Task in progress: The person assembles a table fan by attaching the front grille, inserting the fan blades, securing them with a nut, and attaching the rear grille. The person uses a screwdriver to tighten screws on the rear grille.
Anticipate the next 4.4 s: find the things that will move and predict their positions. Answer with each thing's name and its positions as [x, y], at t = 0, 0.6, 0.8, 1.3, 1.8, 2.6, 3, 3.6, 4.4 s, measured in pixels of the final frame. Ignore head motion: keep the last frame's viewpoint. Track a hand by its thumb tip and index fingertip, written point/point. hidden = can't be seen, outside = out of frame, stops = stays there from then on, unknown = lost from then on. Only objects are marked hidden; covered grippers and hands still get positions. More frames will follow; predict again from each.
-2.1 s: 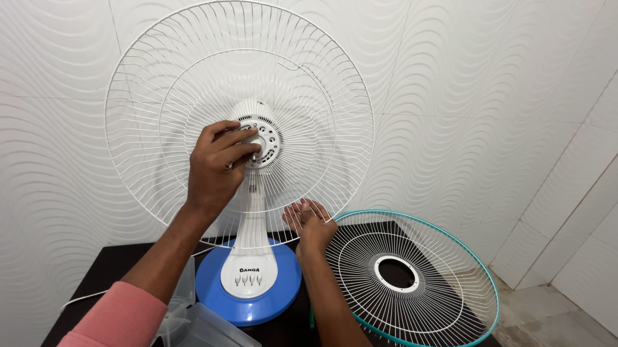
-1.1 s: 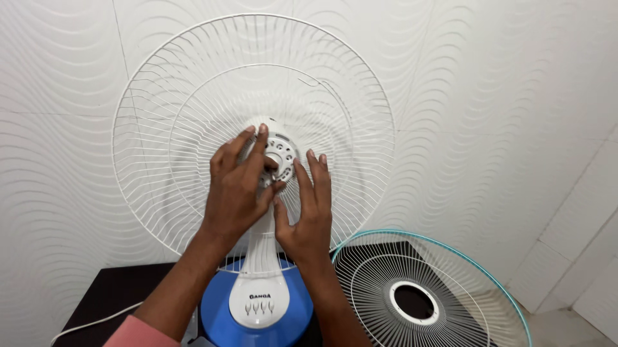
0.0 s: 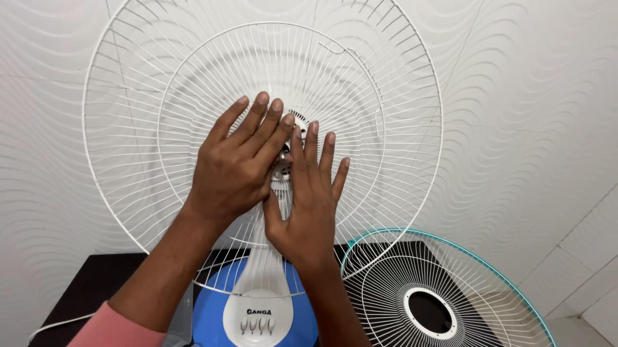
white wire fan grille: [265, 130] [267, 143] [266, 147] stops
translucent three-blade fan propeller: [181, 333] [181, 333] [181, 333] [181, 333] outside outside outside outside outside
left hand: [293, 152]/[290, 117] [281, 160]/[292, 117] [281, 165]/[292, 115] [275, 169]/[284, 118] [184, 286]/[163, 231] outside outside outside outside/[147, 328]
right hand: [266, 188]/[299, 130] [268, 193]/[300, 133] [262, 199]/[299, 139] outside/[177, 332] outside outside outside outside outside/[175, 342]

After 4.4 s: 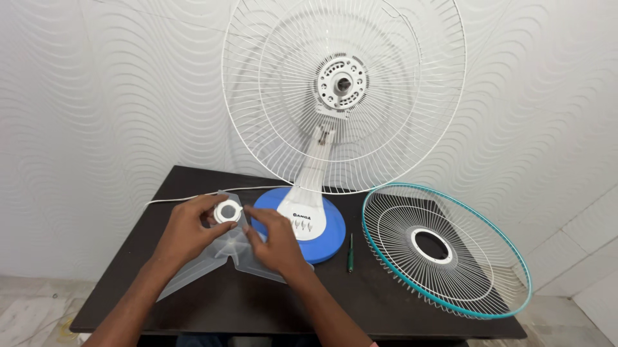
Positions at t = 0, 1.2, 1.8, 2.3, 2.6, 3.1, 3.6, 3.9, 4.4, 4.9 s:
white plastic lock nut: [227, 212] [356, 92] [349, 81] [348, 81] [347, 80] [350, 78] [348, 78] [348, 77] [345, 78] [342, 79]
left hand: [234, 224]/[227, 196] [306, 136]/[306, 100] [320, 140]/[314, 83] [323, 129]/[314, 78] [326, 125]/[314, 76] [332, 124]/[316, 76] [332, 122]/[316, 75] [328, 124]/[316, 75] [323, 122]/[316, 76] [322, 119]/[315, 77]
right hand: [242, 231]/[244, 208] [329, 112]/[347, 86] [324, 102]/[334, 75] [326, 99]/[339, 76] [325, 101]/[338, 74] [336, 102]/[343, 72] [337, 103]/[345, 75] [327, 99]/[346, 77] [322, 97]/[346, 81] [321, 107]/[333, 115]

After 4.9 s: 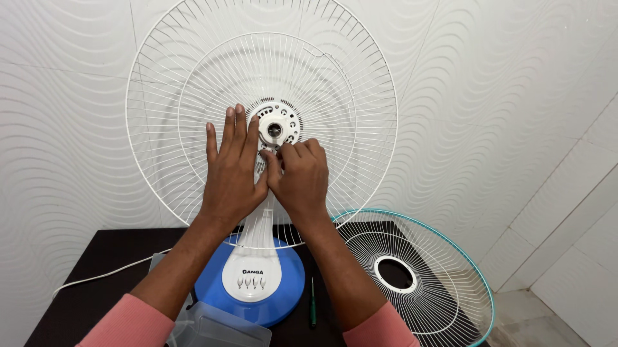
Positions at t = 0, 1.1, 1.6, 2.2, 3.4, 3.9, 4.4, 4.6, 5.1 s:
left hand: [268, 163]/[252, 118] [271, 165]/[252, 118] [283, 139]/[252, 109] [279, 167]/[266, 137] [267, 159]/[253, 123] [266, 157]/[265, 137] [281, 167]/[263, 126] [272, 162]/[259, 129] [279, 168]/[250, 120]
right hand: [264, 151]/[280, 158] [262, 138]/[282, 126] [260, 134]/[291, 132] [281, 147]/[295, 117] [272, 152]/[291, 113] [281, 150]/[295, 118] [279, 152]/[305, 116] [283, 150]/[311, 118] [270, 143]/[290, 112]

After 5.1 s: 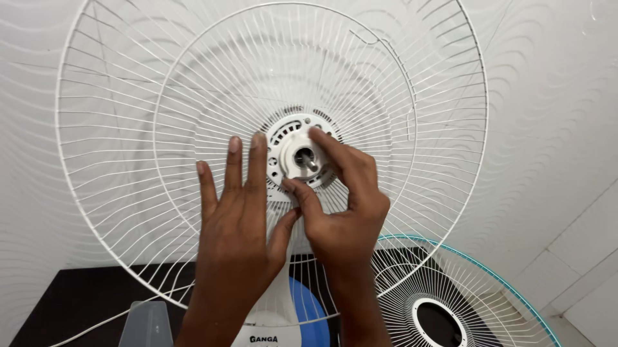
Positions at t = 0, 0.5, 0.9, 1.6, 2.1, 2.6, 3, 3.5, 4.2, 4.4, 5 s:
white plastic lock nut: [303, 157] [301, 155] [299, 155] [297, 157] [298, 156] [304, 154] [299, 158] [294, 165] [287, 166] [282, 167] [277, 175]
left hand: [296, 212]/[254, 145] [294, 214]/[255, 146] [290, 214]/[257, 149] [294, 216]/[254, 149] [296, 214]/[255, 149] [291, 217]/[262, 148] [290, 214]/[260, 128] [306, 218]/[281, 114] [289, 214]/[268, 113] [287, 214]/[263, 114] [288, 218]/[259, 115]
right hand: [284, 178]/[317, 132] [297, 186]/[320, 123] [276, 162]/[316, 121] [315, 194]/[349, 158] [306, 190]/[322, 165] [277, 162]/[309, 134] [282, 188]/[303, 137] [291, 194]/[283, 137] [264, 179]/[301, 143] [266, 183]/[303, 161] [281, 205]/[280, 184]

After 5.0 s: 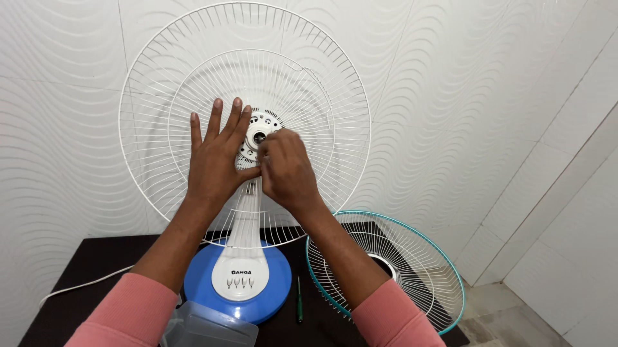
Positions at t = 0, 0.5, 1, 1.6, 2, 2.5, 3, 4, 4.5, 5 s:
right hand: [262, 157]/[260, 141] [253, 152]/[263, 127] [256, 153]/[269, 121] [252, 138]/[273, 135] [247, 160]/[269, 156] [256, 152]/[267, 131] [254, 146]/[273, 129] [262, 155]/[272, 121] [255, 143]/[279, 146] [256, 150]/[275, 132]

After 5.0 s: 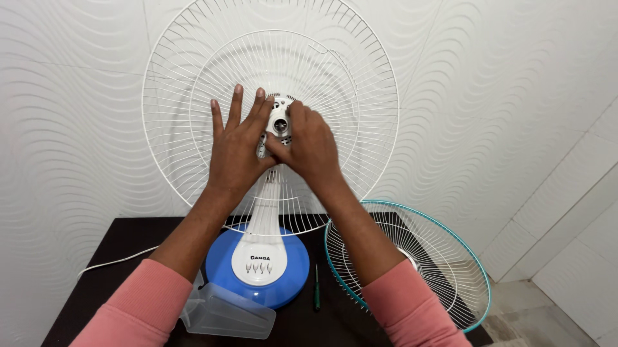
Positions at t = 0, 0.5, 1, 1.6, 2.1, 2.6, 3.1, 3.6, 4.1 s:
left hand: [284, 161]/[271, 99] [281, 158]/[270, 97] [282, 156]/[271, 98] [284, 163]/[272, 99] [291, 162]/[275, 99] [289, 162]/[271, 101] [265, 131]/[266, 112] [263, 123]/[266, 108] [258, 118]/[261, 114]
right hand: [270, 137]/[290, 118] [272, 141]/[293, 112] [265, 131]/[292, 97] [265, 132]/[291, 110] [266, 117]/[295, 125] [277, 106]/[290, 125] [290, 139]/[286, 108] [294, 135]/[278, 106] [282, 138]/[288, 113]

